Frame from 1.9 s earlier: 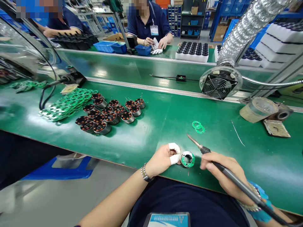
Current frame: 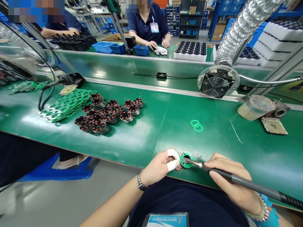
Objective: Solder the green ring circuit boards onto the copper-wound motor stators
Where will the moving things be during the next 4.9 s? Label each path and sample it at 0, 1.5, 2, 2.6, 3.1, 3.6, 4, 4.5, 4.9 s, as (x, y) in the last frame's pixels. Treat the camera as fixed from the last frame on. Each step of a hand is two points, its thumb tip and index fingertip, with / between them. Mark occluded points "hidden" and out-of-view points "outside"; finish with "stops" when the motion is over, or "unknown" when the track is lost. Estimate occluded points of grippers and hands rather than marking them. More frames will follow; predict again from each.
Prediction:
soldering iron: (232, 178) (205, 171) (198, 169) (229, 182) (228, 184) (230, 183) (232, 169) (206, 167) (207, 168)
left hand: (184, 162)/(179, 163) (185, 165)/(183, 166) (187, 164)/(183, 166) (184, 164)/(181, 167) (184, 164)/(181, 167) (183, 164)/(181, 167) (184, 165)/(181, 167) (183, 165)/(180, 167) (173, 170)/(182, 164)
right hand: (211, 171)/(204, 168) (192, 167)/(190, 155) (188, 162)/(182, 159) (213, 177)/(206, 172) (211, 179)/(202, 176) (215, 179)/(206, 176) (221, 167)/(216, 159) (190, 168)/(189, 155) (190, 168)/(190, 156)

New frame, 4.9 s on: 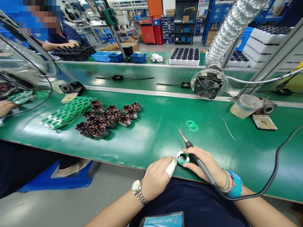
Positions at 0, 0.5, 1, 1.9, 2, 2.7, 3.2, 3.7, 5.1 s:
soldering iron: (200, 163) (199, 162) (199, 164) (202, 164) (207, 160) (200, 167) (199, 164) stops
left hand: (170, 168)/(178, 162) (178, 162)/(178, 165) (173, 165)/(178, 164) (183, 168)/(181, 145) (184, 165)/(182, 147) (184, 165)/(179, 152) (170, 161)/(176, 158) (177, 157)/(176, 160) (178, 154)/(177, 160)
right hand: (185, 164)/(184, 153) (185, 164)/(184, 154) (186, 164)/(184, 155) (187, 162)/(188, 150) (192, 159)/(193, 147) (188, 165)/(187, 154) (186, 163)/(184, 153) stops

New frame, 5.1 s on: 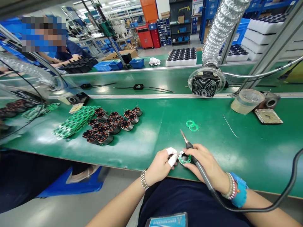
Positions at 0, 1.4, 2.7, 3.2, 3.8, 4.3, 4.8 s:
soldering iron: (199, 166) (199, 163) (256, 123) (210, 123) (196, 131) (196, 151) (198, 151)
motor stator topped with green ring board: (185, 158) (184, 158) (180, 141) (167, 82) (146, 84) stops
copper-wound motor stator: (134, 119) (134, 119) (134, 119) (134, 119) (132, 118) (168, 149) (178, 156)
green ring circuit board: (194, 127) (194, 127) (194, 127) (194, 127) (190, 132) (190, 149) (190, 148)
left hand: (178, 155)/(178, 161) (177, 159)/(178, 159) (185, 152)/(184, 140) (171, 89)/(165, 86) (137, 120)/(134, 118) (164, 155)/(168, 143) (179, 165)/(178, 150)
right hand: (186, 163)/(183, 154) (187, 164)/(183, 154) (244, 114)/(245, 110) (203, 125)/(200, 118) (190, 133)/(185, 126) (192, 152)/(187, 146) (188, 148)/(185, 144)

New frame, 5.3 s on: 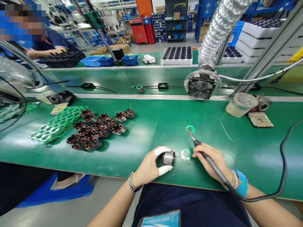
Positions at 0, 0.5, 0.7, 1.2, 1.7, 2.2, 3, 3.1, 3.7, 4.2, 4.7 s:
soldering iron: (208, 160) (216, 157) (215, 157) (214, 157) (216, 156) (217, 158) (215, 156) (215, 157) (216, 159) stops
copper-wound motor stator: (169, 158) (170, 155) (171, 156) (170, 155) (170, 156) (170, 155) (181, 164) (181, 164) (182, 165) (180, 164) (183, 163)
green ring circuit board: (186, 154) (186, 154) (186, 154) (186, 154) (186, 154) (186, 154) (197, 153) stops
left hand: (171, 168)/(172, 152) (171, 163)/(175, 150) (171, 163)/(175, 150) (171, 163)/(174, 150) (171, 163)/(174, 150) (171, 163)/(173, 150) (185, 176)/(186, 160) (185, 172)/(187, 162) (184, 171)/(188, 162) (183, 171)/(187, 161) (185, 169)/(188, 167)
right hand: (196, 153)/(192, 153) (203, 157)/(199, 155) (201, 157)/(198, 156) (201, 158)/(197, 155) (202, 156)/(199, 154) (204, 155)/(199, 150) (199, 151)/(200, 142) (199, 151)/(200, 142) (201, 155)/(200, 146) stops

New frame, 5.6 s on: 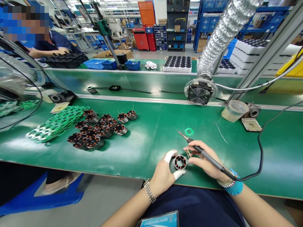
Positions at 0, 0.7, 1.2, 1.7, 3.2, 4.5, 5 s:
soldering iron: (206, 156) (188, 161) (190, 161) (203, 164) (196, 168) stops
green ring circuit board: (188, 154) (179, 162) stops
left hand: (183, 171)/(177, 151) (180, 170)/(176, 160) (182, 169)/(180, 164) (182, 170)/(182, 163) (180, 172)/(181, 166) (175, 162)/(174, 164) (174, 163)/(174, 164)
right hand: (189, 159)/(189, 145) (177, 171)/(174, 158) (177, 171)/(175, 157) (194, 160)/(189, 156) (184, 170)/(183, 157) (183, 168)/(179, 156) (183, 168)/(180, 156)

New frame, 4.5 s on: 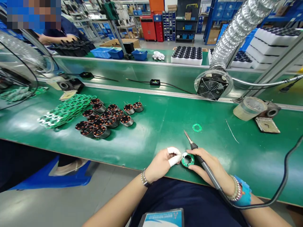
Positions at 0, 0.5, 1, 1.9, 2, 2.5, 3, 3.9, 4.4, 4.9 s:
soldering iron: (204, 164) (204, 164) (204, 165) (223, 171) (223, 171) (212, 165) (205, 166) (198, 166) (228, 174) (226, 174)
left hand: (183, 158)/(182, 161) (182, 159)/(181, 160) (184, 160)/(181, 161) (183, 159)/(181, 160) (184, 159)/(181, 159) (185, 159)/(181, 159) (186, 169)/(186, 168) (187, 163)/(183, 165) (185, 163)/(182, 163) (184, 163)/(181, 163)
right hand: (191, 166)/(188, 153) (191, 165)/(188, 153) (192, 167)/(189, 153) (207, 167)/(201, 165) (207, 167)/(201, 165) (200, 162)/(193, 157) (193, 166)/(189, 154) (189, 162)/(185, 160) (212, 171)/(204, 168) (211, 172)/(203, 166)

